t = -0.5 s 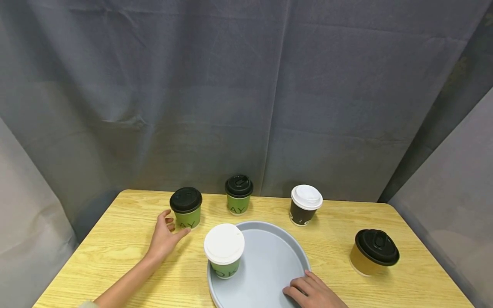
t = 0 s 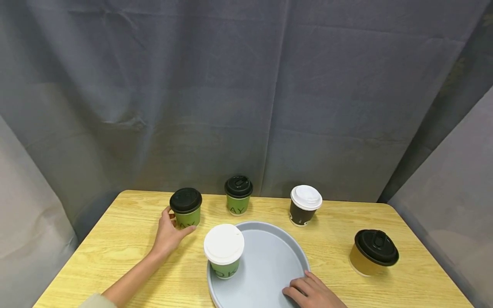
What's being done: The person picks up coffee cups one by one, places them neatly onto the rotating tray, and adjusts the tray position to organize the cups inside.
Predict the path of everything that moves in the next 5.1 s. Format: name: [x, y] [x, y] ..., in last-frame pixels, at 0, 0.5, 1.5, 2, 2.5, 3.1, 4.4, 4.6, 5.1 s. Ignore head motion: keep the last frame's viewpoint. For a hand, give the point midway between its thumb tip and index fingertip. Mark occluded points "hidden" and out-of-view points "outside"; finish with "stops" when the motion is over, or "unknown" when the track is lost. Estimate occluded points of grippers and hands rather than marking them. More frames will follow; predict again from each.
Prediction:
green coffee cup with black lid: [186, 208] [186, 208] [186, 208] [186, 207] [186, 207] [184, 210] [186, 221] [184, 223] [183, 228]
left hand: [191, 214] [191, 213] [197, 209] [197, 207] [196, 206] [195, 208] [198, 218] [197, 219] [194, 224]

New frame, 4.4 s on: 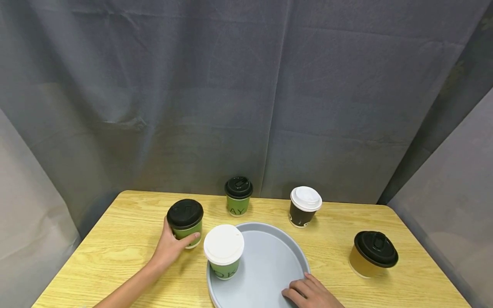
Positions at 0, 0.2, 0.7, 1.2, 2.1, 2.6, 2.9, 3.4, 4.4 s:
green coffee cup with black lid: [186, 222] [184, 223] [183, 229] [182, 234] [180, 246] [180, 255] [179, 258] [183, 265] [198, 279]
left hand: [198, 219] [197, 220] [194, 224] [194, 230] [193, 242] [194, 250] [194, 254] [199, 261] [214, 275]

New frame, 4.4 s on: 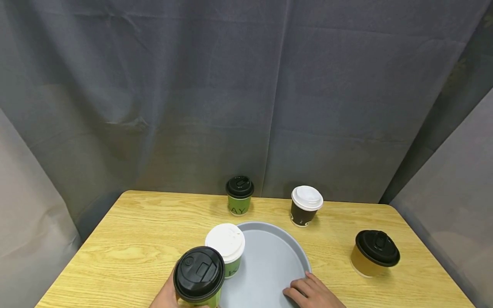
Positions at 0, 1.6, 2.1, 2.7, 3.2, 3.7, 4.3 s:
green coffee cup with black lid: [200, 277] hidden hidden [244, 283] [246, 285] stops

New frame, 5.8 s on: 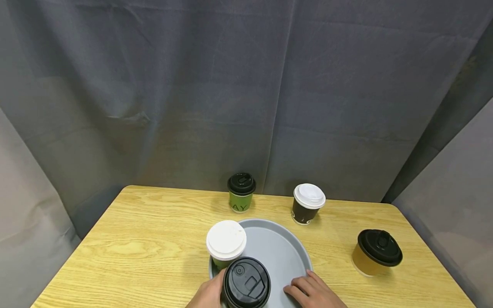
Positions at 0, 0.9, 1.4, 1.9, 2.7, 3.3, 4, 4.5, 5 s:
left hand: [250, 286] [245, 286] [241, 285] [235, 285] [224, 280] [224, 276] [243, 278] [256, 283] [261, 284]

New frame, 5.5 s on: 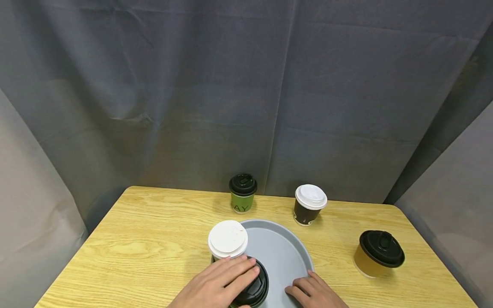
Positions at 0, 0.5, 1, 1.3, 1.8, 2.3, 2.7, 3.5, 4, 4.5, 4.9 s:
right hand: [291, 303] [291, 303] [291, 304] [291, 304] [290, 304] [290, 305] [299, 297] [302, 286] [302, 289] stops

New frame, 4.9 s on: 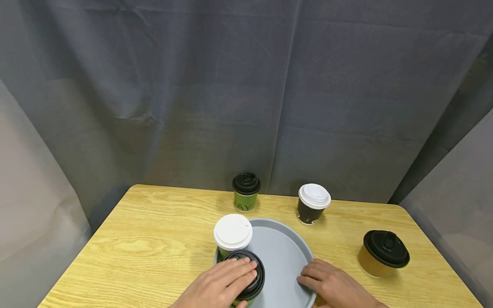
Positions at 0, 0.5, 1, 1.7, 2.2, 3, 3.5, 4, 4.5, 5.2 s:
green coffee cup with black lid: [242, 276] [239, 274] [237, 270] [235, 264] [234, 262] [234, 262] [234, 262] [234, 262] [233, 260] [231, 257]
green coffee cup with white lid: [233, 239] [235, 235] [237, 232] [241, 228] [243, 226] stops
left hand: [262, 283] [257, 282] [255, 276] [251, 268] [249, 264] [249, 263] [249, 263] [248, 263] [247, 260] [230, 228]
right hand: [305, 292] [302, 296] [299, 301] [295, 306] outside [294, 307] [301, 302] [301, 302] [299, 303] [296, 305]

